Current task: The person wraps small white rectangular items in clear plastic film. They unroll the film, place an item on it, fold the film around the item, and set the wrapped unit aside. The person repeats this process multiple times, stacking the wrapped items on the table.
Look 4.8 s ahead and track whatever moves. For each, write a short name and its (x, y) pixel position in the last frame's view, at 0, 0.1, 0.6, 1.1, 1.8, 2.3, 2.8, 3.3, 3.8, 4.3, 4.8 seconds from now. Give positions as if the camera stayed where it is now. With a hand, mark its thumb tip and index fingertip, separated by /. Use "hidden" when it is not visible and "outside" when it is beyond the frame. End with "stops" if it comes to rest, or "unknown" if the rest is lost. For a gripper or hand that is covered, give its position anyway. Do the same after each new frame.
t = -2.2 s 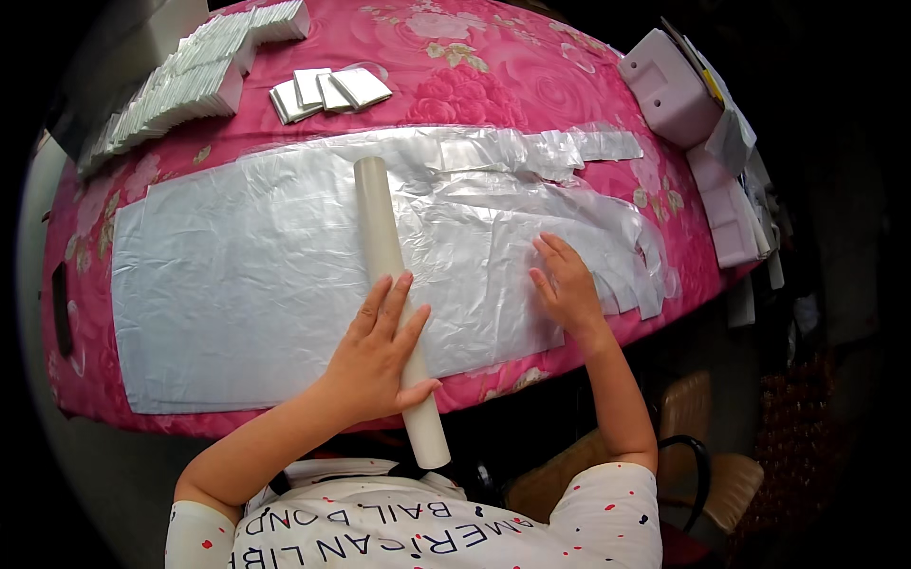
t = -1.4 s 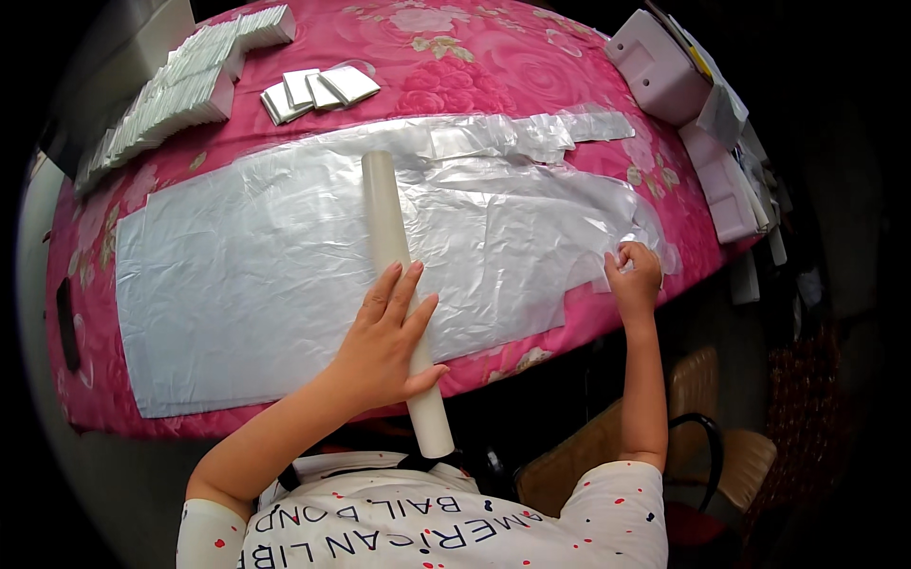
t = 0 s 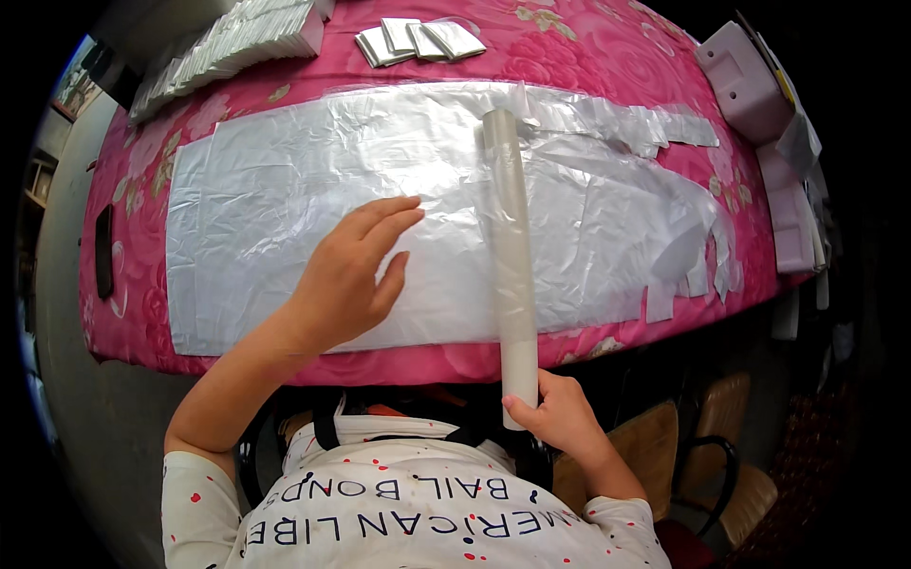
white plastic pipe: (514, 265) (512, 264) (510, 259) (505, 252) (505, 252) (505, 252) (517, 259) (418, 258) (296, 277) (210, 298) (200, 287)
translucent plastic bag: (356, 220) (356, 220) (355, 219) (362, 217) (345, 211) (319, 215) (353, 216) (321, 226) (262, 252) (223, 247) (196, 237)
left hand: (396, 256)/(423, 214) (464, 273)/(481, 219) (485, 292)/(480, 229) (484, 292)/(479, 229) (503, 294)/(502, 240) (479, 269)/(471, 217) (445, 98)/(481, 124) (275, 151)/(305, 150) (188, 360)/(209, 339) (256, 391)/(209, 348) (255, 408)/(262, 370)
right hand: (505, 401)/(515, 389) (504, 401)/(514, 387) (512, 326)/(533, 330) (560, 95)/(539, 99) (266, 118)/(267, 124) (320, 281)/(293, 230) (524, 285)/(514, 240) (343, 376)/(318, 327) (327, 283)/(298, 241) (188, 240)/(176, 193) (167, 234)/(194, 198)

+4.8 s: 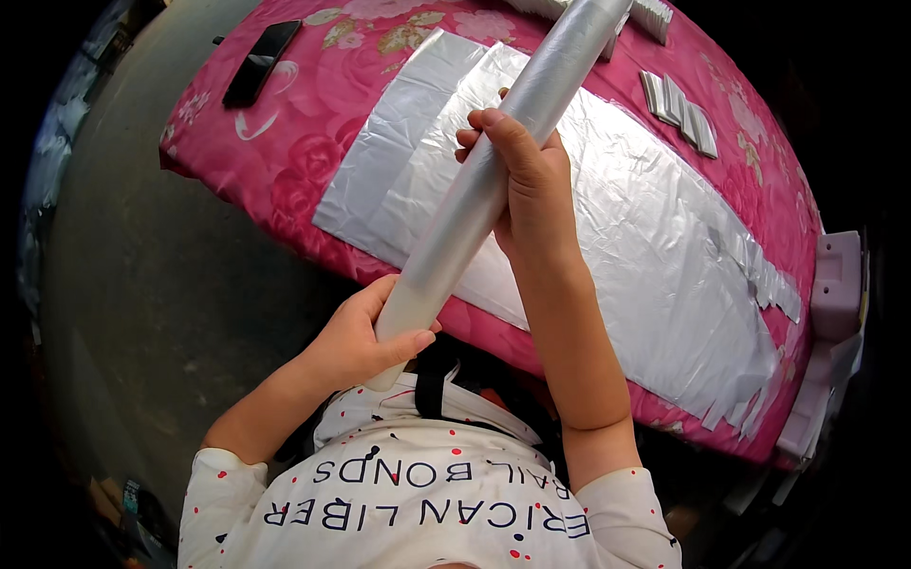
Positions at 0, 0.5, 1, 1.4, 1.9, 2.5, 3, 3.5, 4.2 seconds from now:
white plastic pipe: (480, 192) (484, 216) (485, 225) (499, 223) (456, 296) (452, 299) (407, 362) (540, 261) (596, 139)
translucent plastic bag: (505, 142) (516, 166) (517, 178) (536, 179) (506, 257) (497, 262) (619, 240) (563, 237) (580, 226)
left hand: (432, 346)/(433, 303) (451, 358)/(451, 327) (462, 359)/(460, 334) (446, 290)/(446, 297) (388, 347)/(407, 369) (387, 351)/(409, 359) (324, 398)/(338, 386) (520, 281)/(544, 235) (505, 392)/(534, 325)
right hand: (490, 113)/(494, 97) (503, 146)/(498, 125) (493, 178)/(486, 153) (472, 212)/(480, 191) (627, 171)/(606, 166) (574, 193)/(572, 206) (703, 192)/(698, 198) (641, 163)/(637, 171) (623, 230)/(627, 194)

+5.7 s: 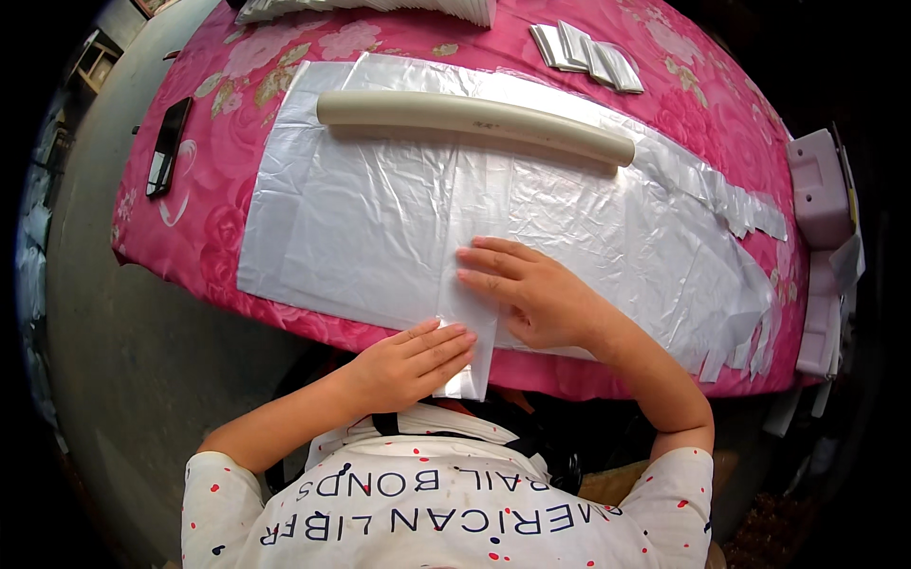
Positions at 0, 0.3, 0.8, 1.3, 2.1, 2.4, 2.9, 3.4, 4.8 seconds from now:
translucent plastic bag: (471, 270) (470, 276) (482, 201) (483, 201) (475, 266) (480, 233) (480, 225) (474, 223) (620, 71)
left hand: (441, 374)/(466, 353) (440, 340)/(467, 295) (460, 266)/(447, 194) (475, 298)/(475, 228) (436, 308)/(465, 282) (449, 253)/(440, 202) (485, 261)/(499, 205) (513, 292)/(484, 191) (418, 347)/(422, 306)
right hand: (510, 305)/(466, 275) (497, 308)/(480, 284) (494, 235)/(501, 254) (502, 246)/(516, 192) (499, 299)/(482, 283) (505, 247)/(501, 251) (496, 229)/(505, 249) (533, 261)/(540, 255) (632, 82)/(644, 82)

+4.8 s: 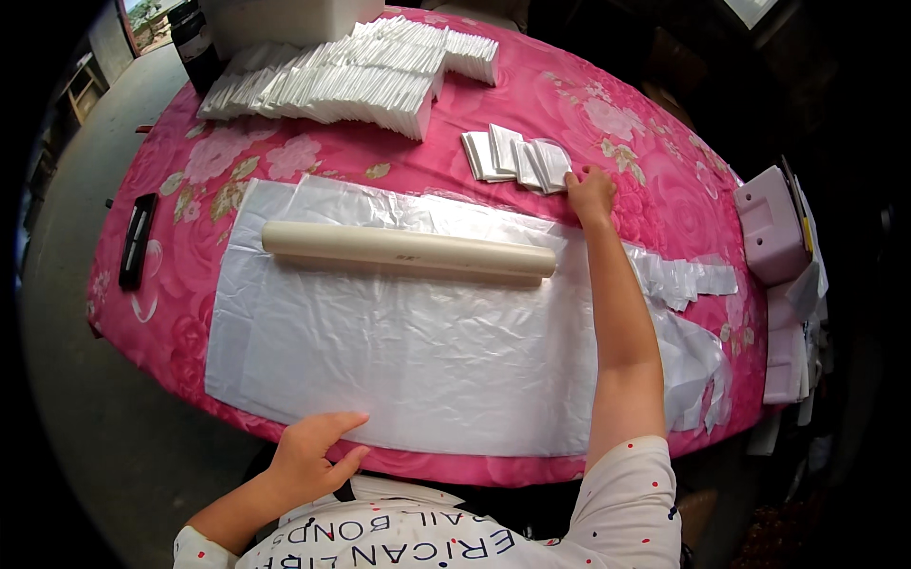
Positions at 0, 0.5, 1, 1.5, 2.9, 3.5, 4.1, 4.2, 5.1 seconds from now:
white plastic pipe: (408, 250) (426, 349) (526, 385) (528, 387) (521, 391) (521, 391) (548, 390) stops
translucent plastic bag: (477, 320) (477, 320) (477, 320) (477, 320) (487, 350) (454, 341) (408, 312) (410, 314) (432, 326)
left hand: (362, 452)/(363, 419) (421, 420)/(421, 349) (522, 439)/(534, 358) (524, 438)/(537, 359) (543, 421)/(541, 420) (386, 365)/(395, 359) (272, 315)/(279, 305) (274, 311)/(282, 291) (519, 383)/(529, 335)
right hand: (566, 172)/(579, 168) (484, 420)/(479, 381) (664, 378)/(675, 356) (581, 397)/(596, 362) (613, 420)/(656, 390) (656, 420)/(665, 409) (515, 485)/(524, 476) (517, 486)/(525, 476) (548, 340)/(552, 331)

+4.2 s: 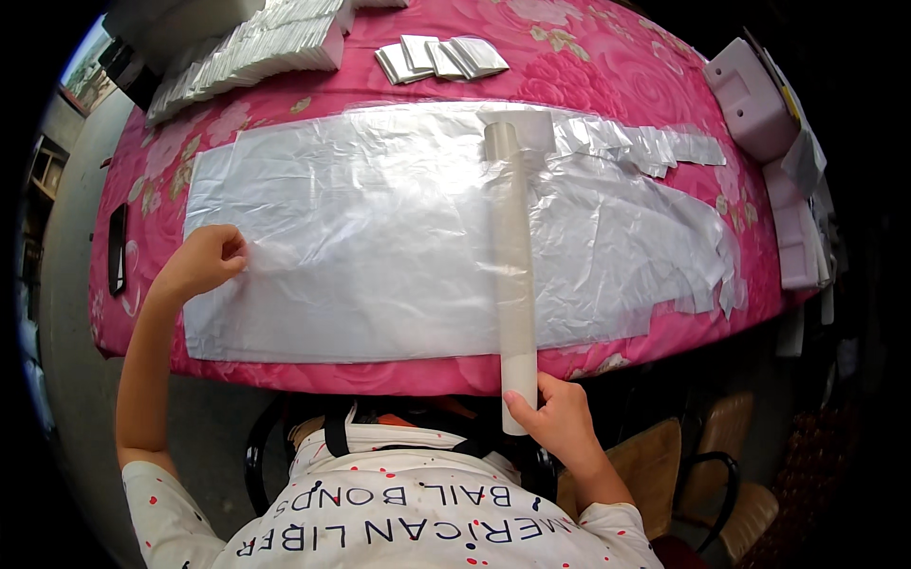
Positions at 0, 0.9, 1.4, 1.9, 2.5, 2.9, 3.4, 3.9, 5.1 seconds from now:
white plastic pipe: (514, 273) (513, 270) (513, 267) (513, 267) (513, 267) (513, 267) (513, 267) (514, 273) (274, 275)
translucent plastic bag: (377, 239) (381, 233) (388, 231) (384, 231) (368, 224) (368, 224) (368, 224) (369, 226) (254, 245)
left hand: (235, 259)/(240, 239) (488, 277)/(487, 222) unknown
right hand: (507, 396)/(520, 386) (504, 221)/(515, 216) (637, 112)/(618, 99) (693, 32)/(677, 12) (240, 274)/(218, 247) (573, 209)/(543, 169) (684, 202)/(701, 198) (532, 315)/(533, 265) (258, 281)/(247, 250)

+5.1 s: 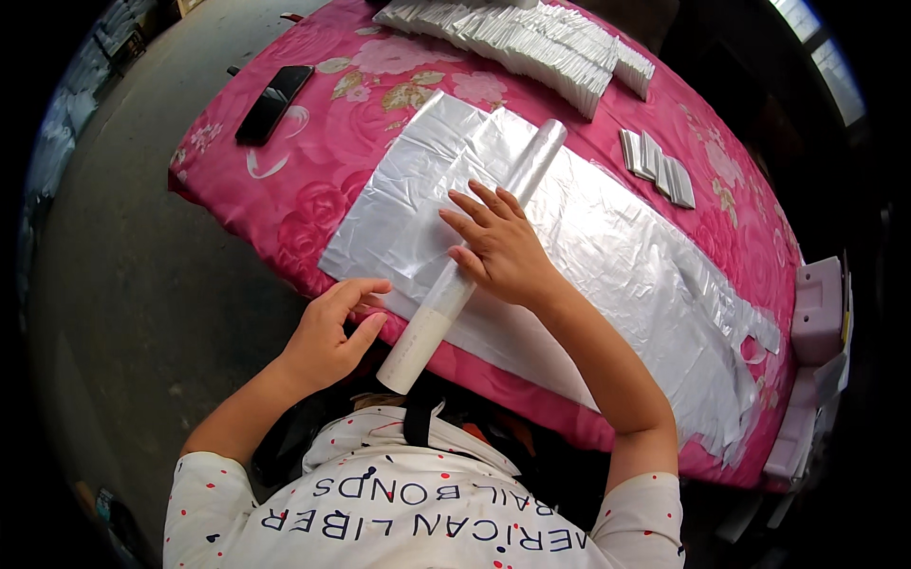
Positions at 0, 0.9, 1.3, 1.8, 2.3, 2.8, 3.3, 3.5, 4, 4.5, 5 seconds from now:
white plastic pipe: (477, 256) (460, 255) (439, 256) (475, 280) (477, 280) (445, 339) (444, 344) (436, 349) (376, 433) (518, 294) (513, 293)
translucent plastic bag: (458, 213) (483, 201) (459, 199) (482, 226) (505, 239) (486, 299) (479, 312) (498, 298) (565, 281) (540, 279) (535, 275)
left hand: (377, 319)/(384, 287) (424, 392)/(439, 336) (427, 390)/(438, 338) (381, 424)/(472, 426) (415, 340)/(427, 362) (387, 396)/(385, 396) (388, 397)/(390, 397) (386, 400)/(388, 397) (298, 437)/(315, 430) (475, 349)/(519, 308) (475, 423)/(508, 365)
right hand: (450, 249)/(447, 212) (479, 191)/(461, 189) (459, 274)/(469, 275) (474, 318)/(431, 259) (439, 356)/(442, 308) (563, 231)/(553, 234) (543, 246)/(546, 258) (573, 231)/(572, 242) (651, 217)/(647, 223) (600, 204)/(598, 210) (571, 306)/(582, 265)

